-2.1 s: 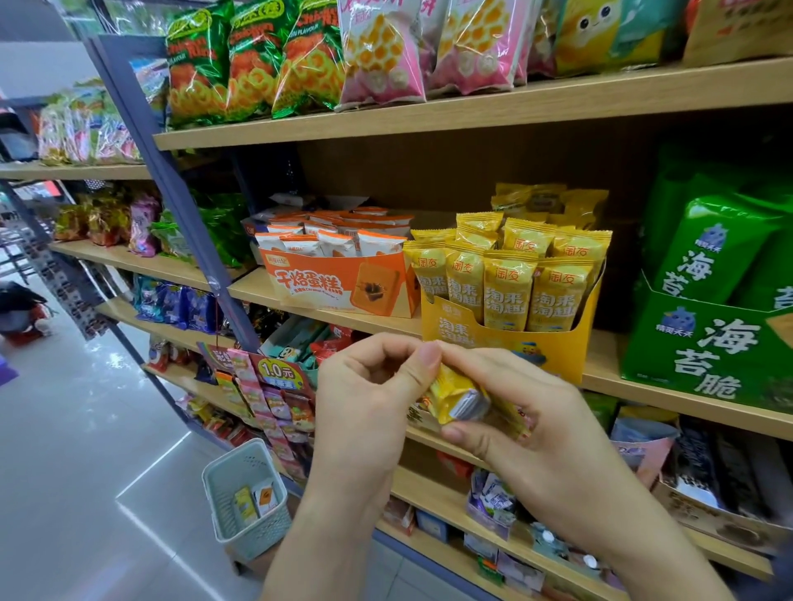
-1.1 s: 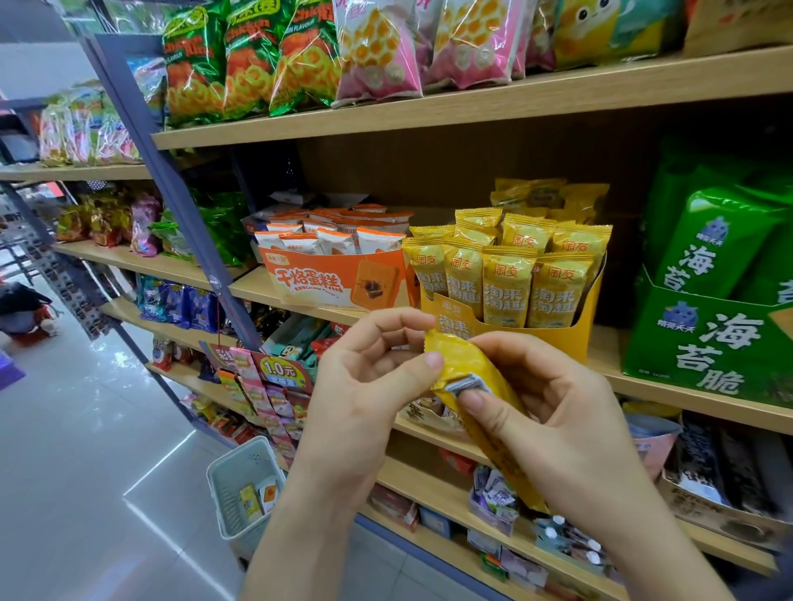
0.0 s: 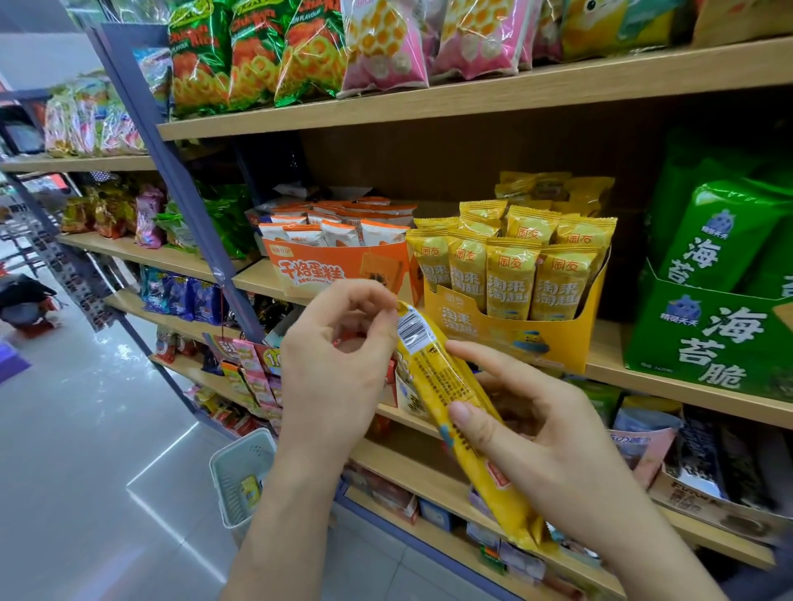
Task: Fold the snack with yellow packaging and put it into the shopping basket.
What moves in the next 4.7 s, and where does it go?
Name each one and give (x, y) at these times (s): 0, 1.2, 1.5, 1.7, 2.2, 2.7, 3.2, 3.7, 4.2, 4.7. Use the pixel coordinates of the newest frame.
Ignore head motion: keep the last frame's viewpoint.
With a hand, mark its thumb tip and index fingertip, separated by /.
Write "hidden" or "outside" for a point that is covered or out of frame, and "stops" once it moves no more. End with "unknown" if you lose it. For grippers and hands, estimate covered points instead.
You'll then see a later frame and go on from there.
yellow snack packet: (468, 424) (482, 351) (503, 361) (450, 380) (450, 388) (446, 339) (492, 305) (477, 221) (412, 91) (411, 170)
left hand: (396, 310)/(402, 302) (543, 452)/(537, 436) (508, 358)/(512, 361) (399, 239)/(410, 256) (374, 251)/(400, 269) (325, 273)/(332, 258) (343, 314)/(354, 303) (392, 293)/(376, 288) (434, 217)/(442, 208) (414, 225)/(440, 222)
right hand: (454, 415)/(442, 341) (483, 327)/(466, 290) (537, 316)/(453, 300) (445, 394)/(408, 359) (461, 398)/(415, 394) (506, 391)/(477, 327) (574, 293)/(572, 267) (528, 170)/(557, 124) (432, 63)/(431, 22) (433, 145)/(420, 125)

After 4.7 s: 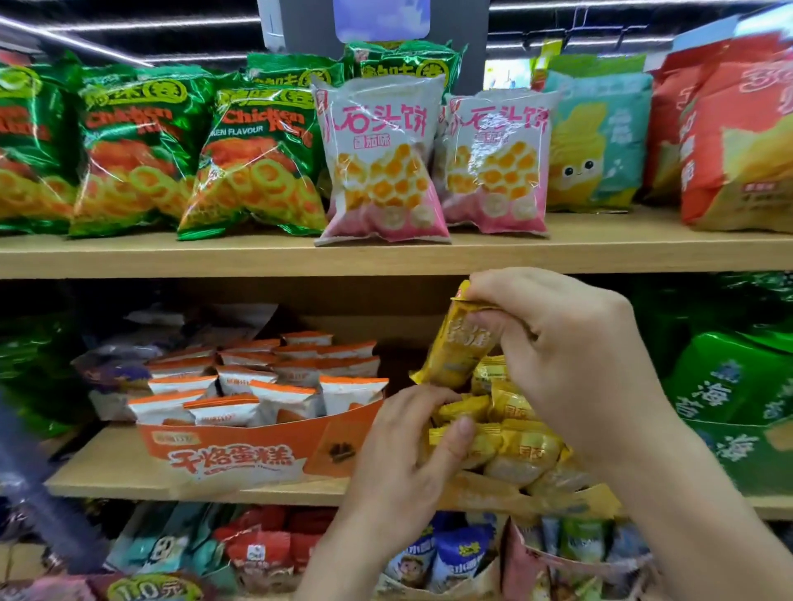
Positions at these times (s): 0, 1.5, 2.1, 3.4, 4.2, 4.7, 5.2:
yellow snack packet: (456, 347) (444, 358) (449, 360) hidden (487, 369) stops
yellow snack packet: hidden hidden (497, 371) (603, 361) outside outside outside
left hand: (471, 419)/(471, 393) (457, 364)/(464, 317) (446, 325)/(463, 331) (473, 401)/(453, 317) (715, 515)/(717, 508) (746, 516)/(729, 528) (768, 559)/(752, 507)
right hand: (481, 316)/(467, 294) (456, 360)/(435, 353) (495, 358)/(484, 337) (743, 359)/(751, 349) outside/(771, 474) outside/(706, 522) outside/(742, 546)

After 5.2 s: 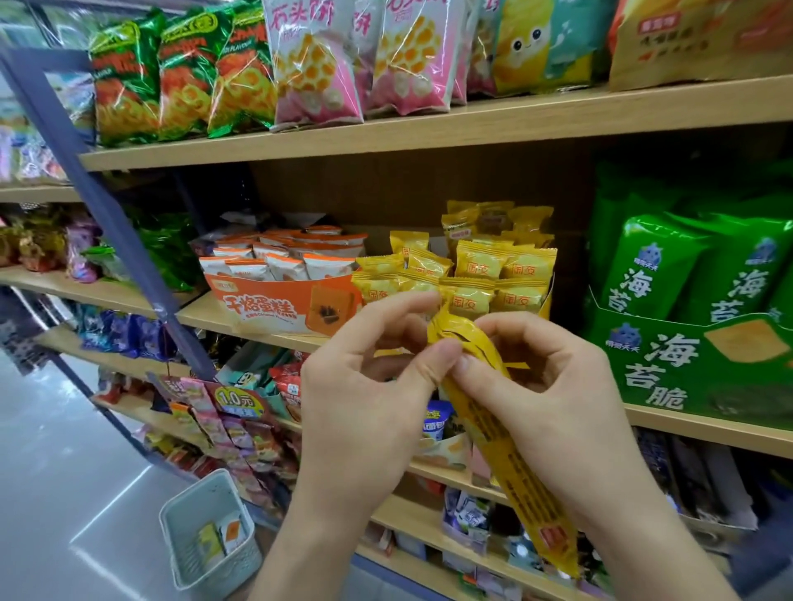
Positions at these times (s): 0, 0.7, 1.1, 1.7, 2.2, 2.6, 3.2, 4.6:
yellow snack packet: (506, 444) (481, 428) (424, 380) (428, 391) (442, 393) (433, 404) (454, 394) (454, 485)
left hand: (464, 340)/(447, 295) (432, 354)/(431, 302) (336, 321)/(338, 309) (401, 402)/(371, 323) (393, 402)/(373, 353) (439, 410)/(443, 376) (447, 403)/(442, 350) (433, 374)/(435, 352)
right hand: (444, 359)/(458, 335) (430, 397)/(436, 322) (430, 446)/(425, 357) (452, 425)/(434, 360) (469, 443)/(462, 360) (451, 431)/(434, 368) (455, 415)/(442, 364) (443, 443)/(428, 390)

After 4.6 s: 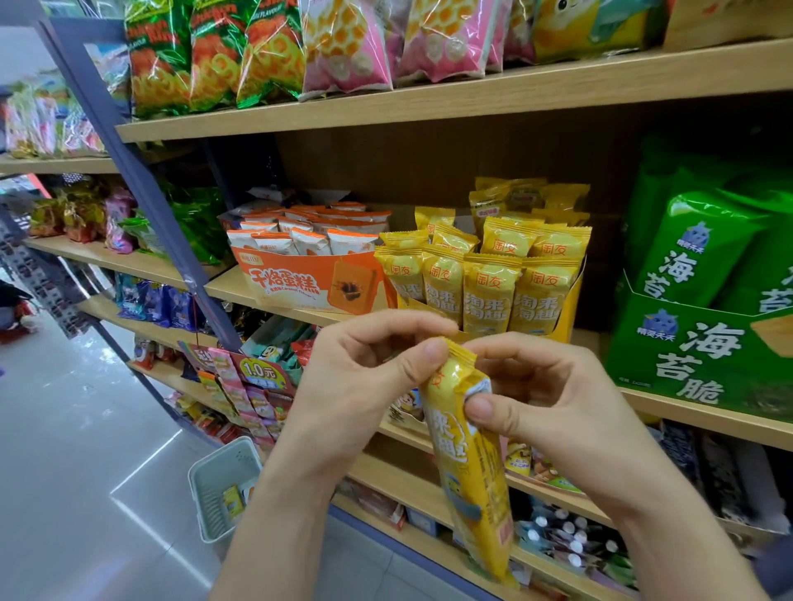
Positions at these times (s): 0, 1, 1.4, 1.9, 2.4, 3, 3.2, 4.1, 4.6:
yellow snack packet: (471, 459) (481, 455) (442, 460) (484, 348) (467, 348) (455, 362) (464, 354) (472, 369) (483, 378)
left hand: (455, 348)/(457, 326) (453, 339)/(450, 315) (431, 327)/(440, 318) (465, 366)/(467, 301) (444, 376)/(446, 319) (424, 363)/(448, 333) (396, 361)/(417, 314) (460, 402)/(444, 329) (425, 321)/(441, 319)
right hand: (462, 417)/(449, 364) (445, 386)/(453, 349) (429, 405)/(433, 301) (458, 365)/(479, 299) (526, 345)/(554, 298) (497, 397)/(490, 334) (510, 390)/(505, 328) (477, 396)/(468, 326) (470, 419)/(466, 335)

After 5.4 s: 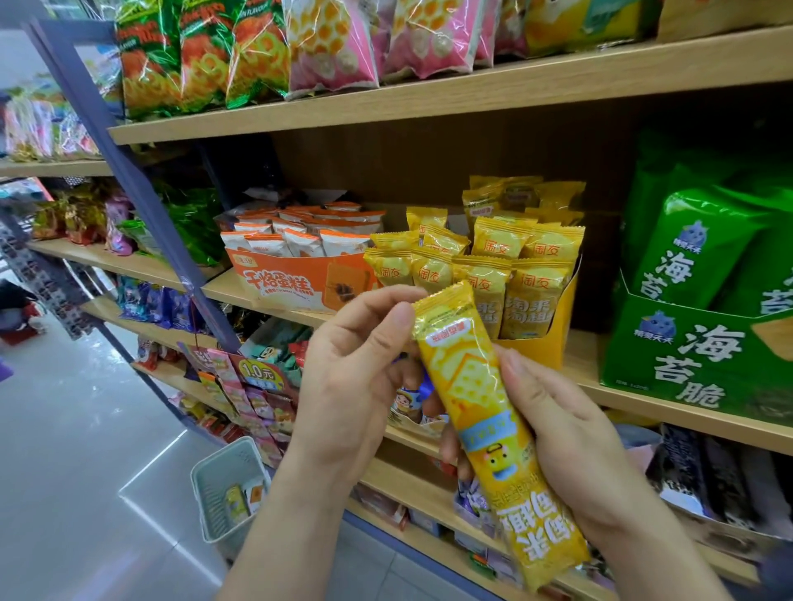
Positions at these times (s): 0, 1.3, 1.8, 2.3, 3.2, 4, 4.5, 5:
yellow snack packet: (493, 434) (466, 402) (398, 304) (399, 141) (419, 136) (422, 219) (421, 225) hidden
left hand: (420, 312)/(435, 304) (392, 362)/(385, 302) (311, 293)/(326, 283) (327, 178)/(353, 186) (424, 224)/(430, 231) (408, 214)/(419, 225) (390, 193)/(418, 211) (448, 363)/(461, 266)
right hand: (495, 343)/(436, 347) (517, 404)/(459, 351) (481, 369)/(483, 284) (427, 138)/(509, 80) (461, 154)/(447, 66) (433, 228)/(422, 190) (448, 184)/(427, 178) (500, 182)/(491, 160)

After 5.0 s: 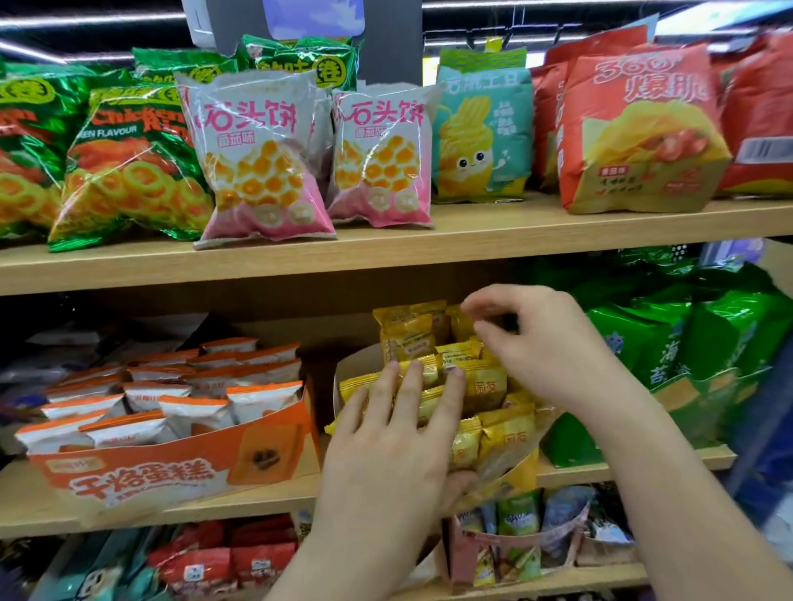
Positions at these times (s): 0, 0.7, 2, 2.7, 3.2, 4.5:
yellow snack packet: (468, 325) (513, 304) (658, 479) (679, 476) (698, 564) (685, 511)
left hand: (469, 520)/(437, 400) (453, 479)/(445, 397) (706, 591)/(630, 490) (683, 505)/(664, 401) (643, 480)/(629, 471) (627, 462)/(630, 457)
right hand: (475, 319)/(454, 297) (537, 242)/(537, 241) (775, 397)/(654, 345) (725, 490)/(681, 433) (675, 512)/(626, 442) (649, 553)/(613, 431)

